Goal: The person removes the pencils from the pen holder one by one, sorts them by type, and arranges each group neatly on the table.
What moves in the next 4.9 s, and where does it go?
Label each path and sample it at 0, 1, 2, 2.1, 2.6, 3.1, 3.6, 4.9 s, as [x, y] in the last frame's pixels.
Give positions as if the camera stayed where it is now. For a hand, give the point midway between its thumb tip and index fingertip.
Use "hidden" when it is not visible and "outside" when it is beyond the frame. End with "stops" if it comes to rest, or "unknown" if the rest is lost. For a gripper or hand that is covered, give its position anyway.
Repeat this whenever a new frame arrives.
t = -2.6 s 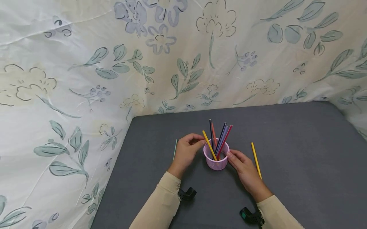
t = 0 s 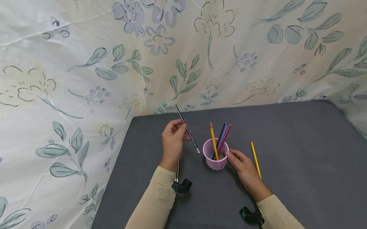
dark striped pencil: [188, 129] [176, 138] [169, 155] [170, 155] [171, 158] stops
left hand: [186, 124] [175, 132] [171, 149] [171, 149] [171, 151] [179, 147] [204, 152] [205, 152]
right hand: [228, 152] [228, 153] [228, 153] [228, 153] [228, 153] [228, 153] [228, 153] [234, 146]

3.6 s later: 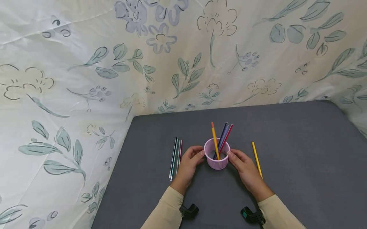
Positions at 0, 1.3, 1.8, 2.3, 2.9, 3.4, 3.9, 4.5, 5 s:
yellow pencil: [216, 144] [216, 144] [216, 144] [215, 143] [216, 142] [224, 139] [229, 137] [242, 132] [255, 133]
right hand: [229, 152] [235, 145] [225, 141] [218, 139] [217, 139] [227, 136] [234, 131] [251, 124] [263, 125]

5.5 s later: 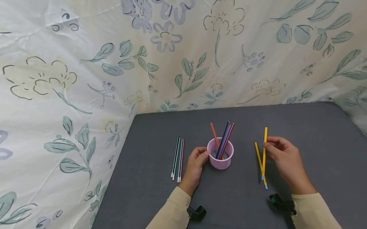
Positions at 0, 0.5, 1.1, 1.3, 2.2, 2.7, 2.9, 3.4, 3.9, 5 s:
yellow pencil: [264, 153] [269, 162] [264, 167] stops
right hand: [266, 141] [268, 150] [267, 151] [267, 150] [257, 145] [241, 132] [237, 126] [233, 124] [230, 130] [240, 127]

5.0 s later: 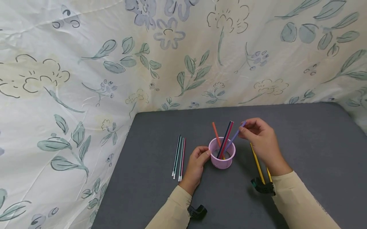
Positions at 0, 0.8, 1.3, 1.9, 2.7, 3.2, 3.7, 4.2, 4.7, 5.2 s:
purple pencil: [234, 138] [231, 137] [237, 137] [247, 133] [257, 137] [265, 147] [271, 154] [276, 160] [275, 165] [270, 166]
right hand: [243, 127] [241, 130] [246, 126] [259, 117] [268, 119] [273, 128] [276, 134] [276, 138] [273, 144] [274, 143]

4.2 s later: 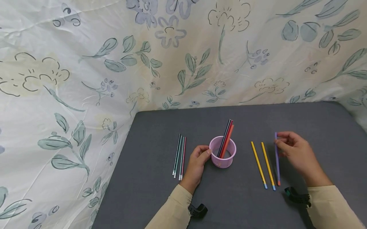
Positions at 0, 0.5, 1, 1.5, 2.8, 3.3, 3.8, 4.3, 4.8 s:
purple pencil: [278, 159] [276, 164] [270, 167] stops
orange pencil: [228, 141] [228, 141] [228, 141] [228, 141] [230, 137] [238, 137] [242, 137] [253, 128] [262, 133]
right hand: [277, 137] [274, 143] [275, 143] [266, 139] [235, 132] [242, 127] [248, 125] [261, 119] [268, 123]

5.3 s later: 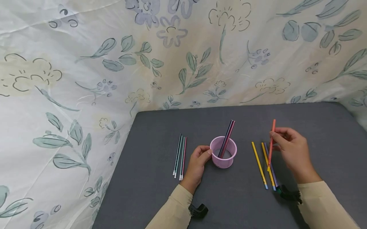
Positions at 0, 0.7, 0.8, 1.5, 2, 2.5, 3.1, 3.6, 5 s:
orange pencil: [271, 145] [275, 153] [275, 154] [277, 164] [272, 166] stops
dark blue striped pencil: [225, 139] [225, 139] [225, 139] [225, 139] [225, 139] [225, 139] [225, 139] [225, 139] [212, 126]
left hand: [213, 150] [212, 151] [212, 151] [211, 148] [211, 148] [211, 148] [211, 146] [218, 135] [214, 123]
right hand: [273, 132] [276, 138] [276, 139] [274, 147] [264, 141] [232, 145] [233, 149] stops

